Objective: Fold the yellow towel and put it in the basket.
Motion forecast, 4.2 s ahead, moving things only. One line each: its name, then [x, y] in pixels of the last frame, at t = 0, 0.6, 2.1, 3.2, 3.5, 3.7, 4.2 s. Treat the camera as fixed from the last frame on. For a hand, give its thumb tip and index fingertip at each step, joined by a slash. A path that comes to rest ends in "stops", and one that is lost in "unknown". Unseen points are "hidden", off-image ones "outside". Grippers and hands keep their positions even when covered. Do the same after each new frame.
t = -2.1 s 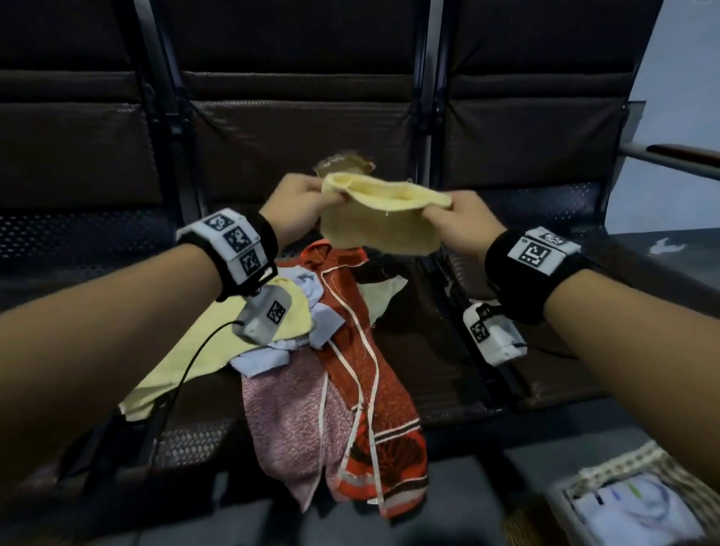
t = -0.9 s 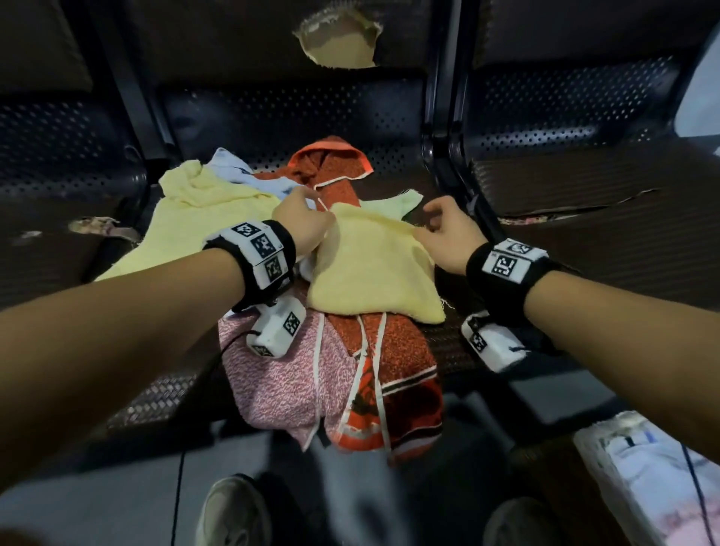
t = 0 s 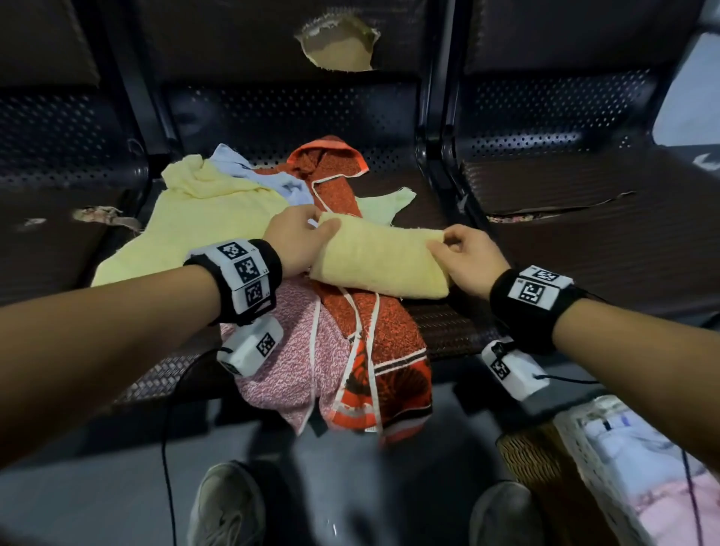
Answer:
yellow towel: [380, 258] [369, 251] [644, 463] hidden hidden hidden [648, 469]
yellow towel: [191, 223] [191, 223] hidden [164, 217] [143, 212] [134, 212] [266, 195]
left hand: [339, 218]/[330, 232] [335, 250]/[343, 227] [665, 448]/[644, 442] [252, 273]/[249, 242] [248, 254]/[243, 246] [266, 273]/[249, 259] [233, 198]/[236, 208]
right hand: [432, 241]/[434, 247] [380, 285]/[378, 237] [657, 446]/[646, 455] [287, 278]/[286, 268] [275, 249]/[267, 212] [289, 236]/[287, 242] [432, 130]/[424, 148]

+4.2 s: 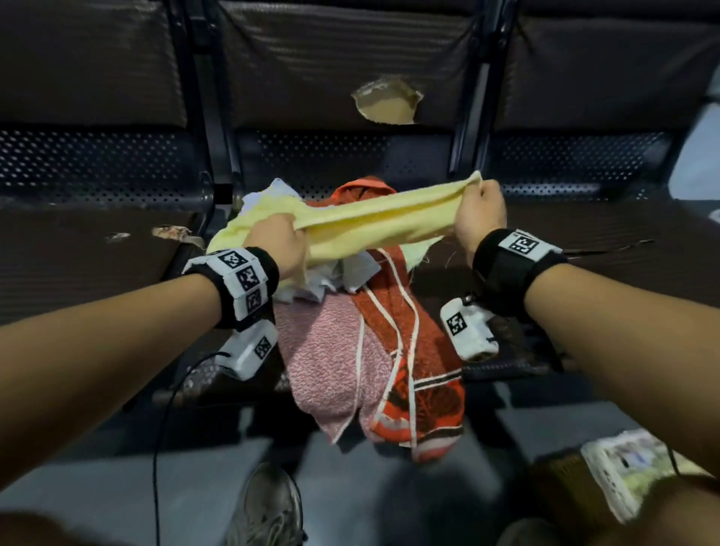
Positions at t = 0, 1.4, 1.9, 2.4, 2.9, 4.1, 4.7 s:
yellow towel: [349, 225] [444, 274] [414, 239] [392, 257] [393, 251] [398, 247] [414, 232]
left hand: [298, 226]/[297, 234] [445, 257]/[440, 226] [390, 159]/[392, 177] [376, 157]/[399, 146] [393, 124]/[414, 112] [278, 161]/[301, 144] [314, 145]/[311, 131]
right hand: [473, 179]/[463, 193] [470, 242]/[460, 234] [447, 184]/[466, 190] [451, 269]/[427, 281] [384, 255]/[402, 274] [491, 236]/[502, 256] [536, 207]/[511, 215]

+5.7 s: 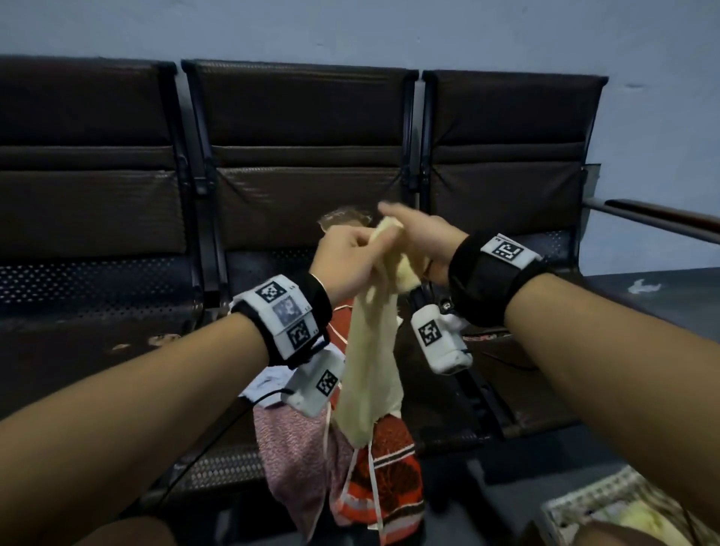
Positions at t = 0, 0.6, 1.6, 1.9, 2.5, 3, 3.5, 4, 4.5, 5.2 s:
yellow towel: [374, 332] [378, 332] [390, 383] [390, 368] [385, 367] [395, 363] [384, 372] [386, 366] [508, 367] outside
left hand: [395, 228]/[392, 263] [377, 246]/[375, 239] [352, 393]/[355, 394] [367, 335]/[366, 338] [357, 371]/[365, 350] [357, 371]/[356, 368] [358, 341]/[347, 349] [366, 365]/[372, 345] [507, 317]/[479, 317] outside
right hand: [381, 213]/[384, 233] [410, 276]/[403, 272] [432, 402]/[434, 405] [422, 347]/[419, 349] [402, 407]/[400, 380] [429, 377]/[421, 372] [407, 377]/[408, 355] [386, 393]/[399, 360] [506, 360]/[502, 353] outside

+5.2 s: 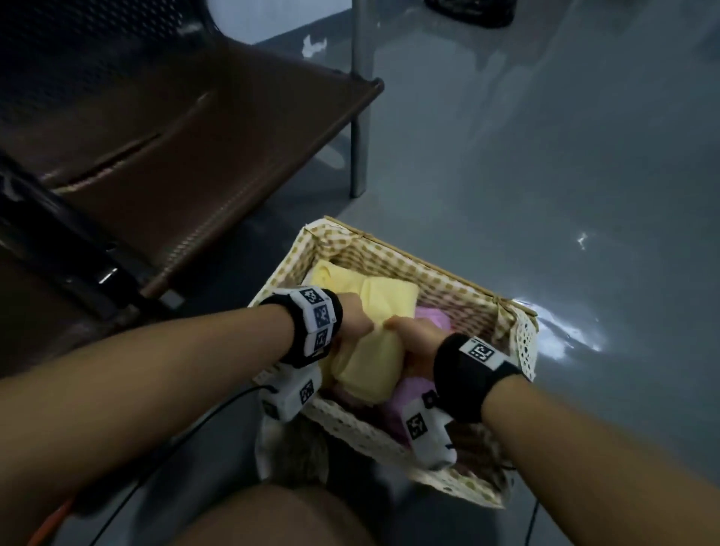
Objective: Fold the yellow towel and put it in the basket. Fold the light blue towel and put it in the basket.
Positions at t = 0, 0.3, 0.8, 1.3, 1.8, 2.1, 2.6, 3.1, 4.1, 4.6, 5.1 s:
yellow towel: [375, 338] [365, 339] [315, 319] stops
left hand: [370, 321]/[355, 331] [354, 314]/[341, 324] [211, 276]/[214, 269] outside outside outside outside outside unknown
right hand: [383, 326]/[382, 331] [369, 322]/[383, 333] [212, 248]/[232, 261] outside outside outside outside outside outside outside outside

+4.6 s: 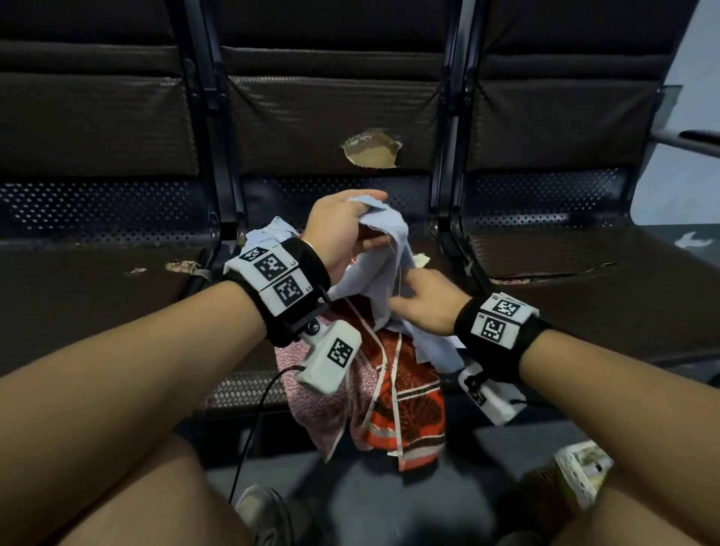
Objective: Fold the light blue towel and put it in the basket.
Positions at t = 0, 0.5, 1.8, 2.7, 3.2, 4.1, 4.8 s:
light blue towel: [382, 270] [391, 273] [383, 275] [392, 212] [408, 217] [424, 252] [410, 262]
left hand: [364, 209]/[384, 204] [318, 216]/[338, 200] [299, 215]/[299, 230] [291, 102]/[288, 143] [396, 90]/[406, 127] [392, 144]/[395, 149] [363, 265]/[362, 266]
right hand: [384, 301]/[396, 306] [422, 232]/[422, 259] [489, 244]/[482, 248] [488, 128]/[490, 165] [433, 129]/[430, 144] [450, 172]/[448, 177] [435, 265]/[431, 269]

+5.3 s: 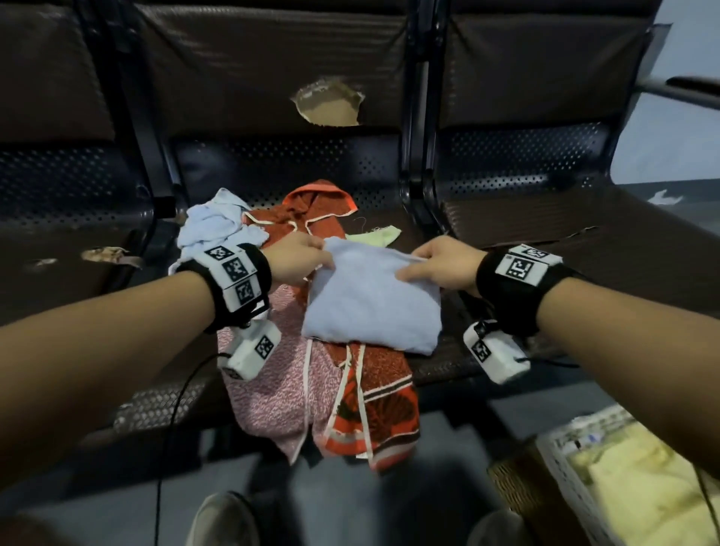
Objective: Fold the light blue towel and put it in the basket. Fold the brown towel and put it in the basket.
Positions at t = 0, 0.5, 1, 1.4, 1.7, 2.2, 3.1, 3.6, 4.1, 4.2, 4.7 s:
light blue towel: [371, 296] [367, 279] [364, 275] [378, 286] [360, 285] [366, 266] outside outside outside outside hidden
left hand: [330, 267]/[332, 270] [327, 241]/[322, 231] [325, 312]/[343, 291] [341, 256]/[331, 266] [341, 261]/[333, 244] [347, 257]/[344, 240] outside outside [658, 403]/[655, 401] [603, 358]/[603, 356] [317, 315]/[315, 307]
right hand: [398, 275]/[410, 281] [389, 255]/[393, 237] [403, 305]/[398, 306] [422, 274]/[428, 287] [383, 305]/[379, 273] [372, 292]/[376, 276] outside outside [685, 411]/[674, 409] [612, 359]/[603, 361] [342, 292]/[352, 299]

